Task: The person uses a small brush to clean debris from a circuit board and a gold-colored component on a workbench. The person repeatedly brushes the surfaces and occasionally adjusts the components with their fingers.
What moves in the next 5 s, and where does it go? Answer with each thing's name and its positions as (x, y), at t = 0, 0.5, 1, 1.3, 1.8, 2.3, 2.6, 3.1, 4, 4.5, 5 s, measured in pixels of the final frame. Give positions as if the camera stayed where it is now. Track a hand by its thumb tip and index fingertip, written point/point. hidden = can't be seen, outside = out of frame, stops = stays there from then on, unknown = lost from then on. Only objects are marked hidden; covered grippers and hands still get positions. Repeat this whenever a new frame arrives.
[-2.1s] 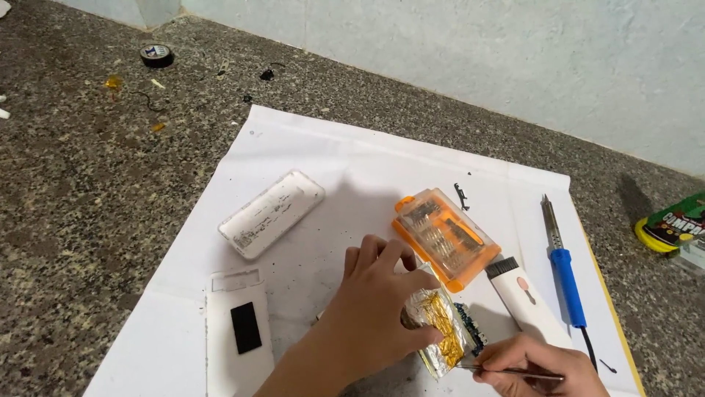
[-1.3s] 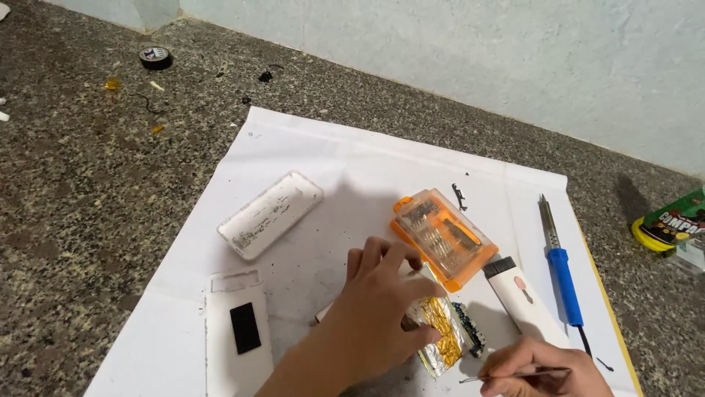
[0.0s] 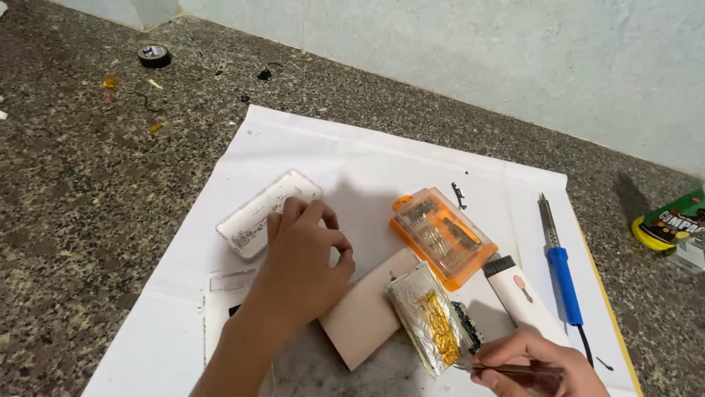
silver foil battery with gold tape: (426, 319) (426, 319) (433, 323) (435, 325) (441, 326) (441, 326) (440, 325) (438, 322) (430, 320) stops
metal tweezers: (510, 369) (507, 370) (507, 374) (507, 375) (514, 373) (514, 371) (513, 374) (540, 375) (516, 369) stops
left hand: (348, 255)/(348, 260) (367, 263)/(377, 237) (434, 388)/(435, 321) (423, 384)/(437, 318) (434, 379)/(437, 316) (430, 374)/(438, 315) (430, 373)/(437, 315) (461, 367)/(461, 334) (378, 262)/(362, 268) (373, 264)/(363, 263) (404, 278)/(397, 264)
right hand: (483, 381)/(483, 367) (479, 378)/(479, 369) (478, 383)/(480, 375) (475, 383)/(478, 384) (483, 380)/(483, 378) (484, 374)/(484, 373) (486, 375)/(484, 379) (506, 384)/(517, 378) (490, 380)/(490, 370) (481, 381)/(489, 377) (481, 375)/(484, 374)

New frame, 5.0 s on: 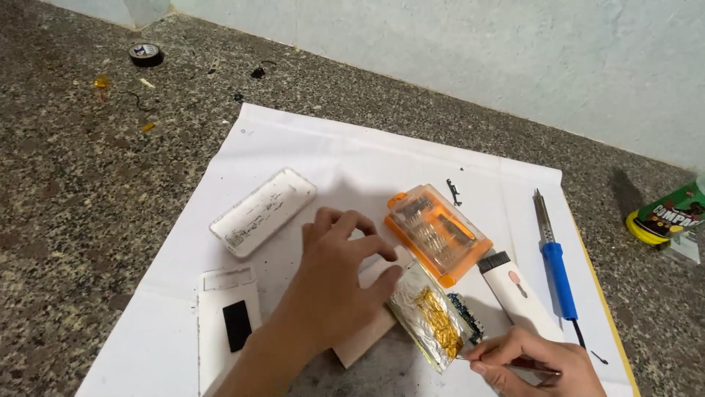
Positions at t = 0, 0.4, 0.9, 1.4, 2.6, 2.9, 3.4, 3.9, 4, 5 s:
silver foil battery with gold tape: (425, 315) (432, 319) (439, 331) (442, 325) (459, 334) stops
metal tweezers: (510, 365) (516, 368) (517, 367) (542, 345) (559, 359) (553, 359) stops
left hand: (399, 274)/(392, 260) (434, 325)/(434, 301) (425, 382)/(447, 319) (433, 378)/(448, 283) (486, 363)/(455, 313) (482, 359)/(450, 314) (478, 358)/(447, 316) (480, 358)/(448, 311) (481, 359)/(446, 315) (480, 359)/(454, 307)
right hand: (476, 369)/(480, 368) (484, 376)/(489, 374) (481, 376)/(485, 367) (502, 353)/(512, 346) (514, 350)/(527, 356) (510, 345)/(519, 353) (510, 338)/(515, 348) (514, 345)/(523, 349) (514, 347)/(527, 349) (511, 345)/(517, 350)

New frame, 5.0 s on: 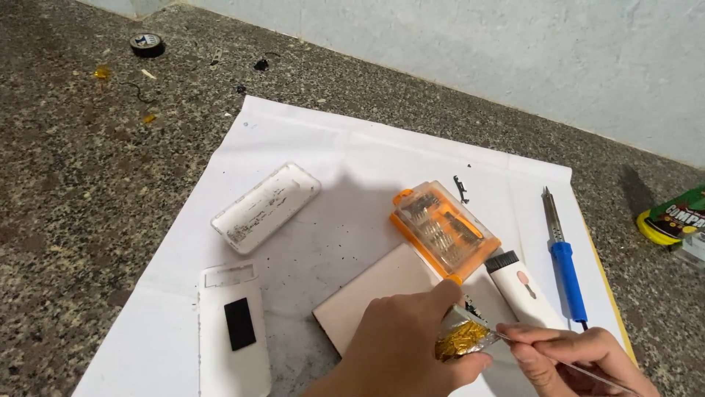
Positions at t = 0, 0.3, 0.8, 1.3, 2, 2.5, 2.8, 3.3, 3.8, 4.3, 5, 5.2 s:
silver foil battery with gold tape: (463, 334) (461, 335) (464, 336) (461, 334) (463, 333) (460, 331) (460, 332) (457, 330) (429, 324) (422, 326) stops
left hand: (487, 363)/(460, 308) (487, 363)/(456, 315) (486, 362)/(464, 308) (487, 365)/(456, 313) (485, 362)/(458, 309) (484, 359)/(458, 302) (485, 361)/(452, 314) (483, 359)/(462, 299) (449, 335)/(419, 293) (487, 336)/(490, 324) (478, 337)/(477, 341) (476, 334)/(475, 338)
right hand: (519, 348)/(525, 354) (521, 353)/(520, 344) (521, 356)/(526, 355) (525, 355)/(523, 353) (518, 358)/(536, 351) (518, 356)/(529, 354) (515, 355)/(508, 354) (518, 359)/(514, 353) (521, 357)/(543, 336) (520, 352)/(551, 328) (516, 359)/(540, 331) (517, 359)/(538, 327)

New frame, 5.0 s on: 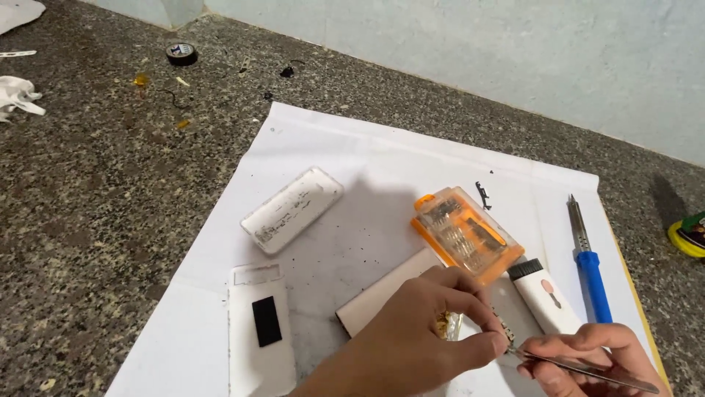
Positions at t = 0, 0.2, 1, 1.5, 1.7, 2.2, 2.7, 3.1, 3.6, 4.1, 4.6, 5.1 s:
silver foil battery with gold tape: (446, 329) (446, 329) (446, 329) (446, 329) (446, 329) (466, 348) stops
metal tweezers: (584, 369) (582, 369) (582, 357) (553, 349) (557, 351) (566, 353) (559, 351) (556, 350) (559, 351) (562, 348) (560, 350) (563, 354)
left hand: (504, 343)/(502, 347) (502, 341)/(500, 345) (378, 245)/(368, 254) (408, 272)/(391, 249) (452, 395)/(418, 299) (471, 381)/(478, 314) (470, 379)/(481, 308) (467, 378)/(484, 308) (474, 380)/(488, 309) (469, 382)/(484, 313) (470, 383)/(484, 312) (470, 383)/(486, 305)
right hand: (540, 370)/(565, 342) (540, 369)/(563, 338) (533, 350)/(557, 335) (511, 342)/(527, 335) (509, 343)/(526, 334) (518, 347)/(536, 338) (515, 345)/(533, 342) (510, 340)/(528, 338) (512, 334)/(529, 348) (521, 339)/(537, 343) (517, 340)/(534, 348) (517, 342)/(535, 353)

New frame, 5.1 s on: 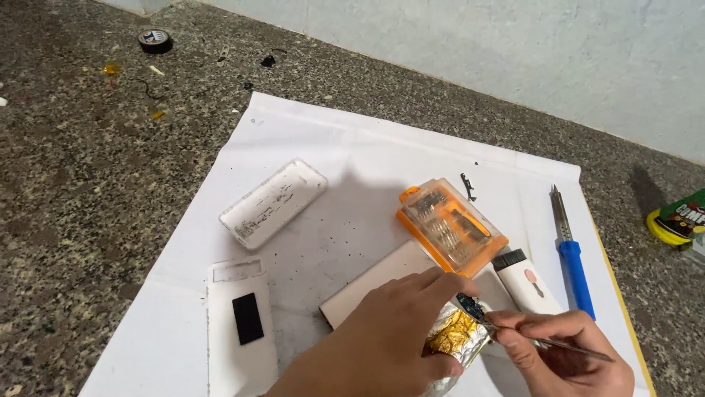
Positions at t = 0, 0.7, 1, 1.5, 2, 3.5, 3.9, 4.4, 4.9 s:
metal tweezers: (548, 342) (541, 343) (541, 346) (538, 347) stops
right hand: (503, 331)/(520, 342) (497, 333)/(517, 335) (494, 327)/(514, 342) (495, 332)/(513, 348) (493, 333)/(514, 337) (490, 324)/(510, 343) stops

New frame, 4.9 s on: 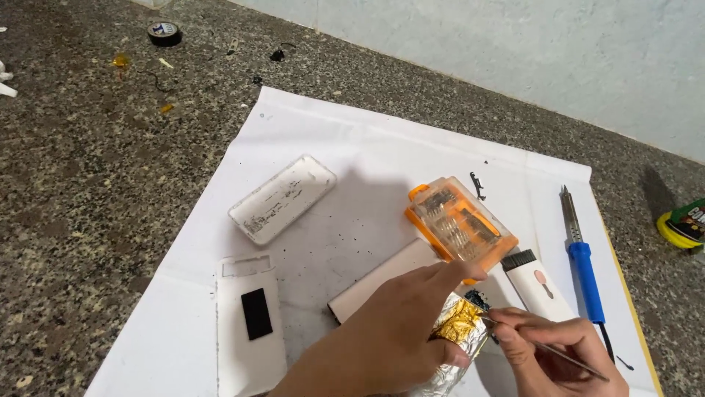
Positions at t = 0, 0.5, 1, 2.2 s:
silver foil battery with gold tape: (458, 336) (457, 336) (440, 339) (418, 356)
metal tweezers: (544, 346) (541, 343) (544, 332) (604, 372)
left hand: (458, 365)/(480, 284) (460, 365)/(478, 284) (458, 355)/(453, 295) (453, 315)/(450, 293)
right hand: (499, 321)/(521, 342) (499, 324)/(517, 342) (516, 331)/(535, 313) (544, 363)/(547, 344)

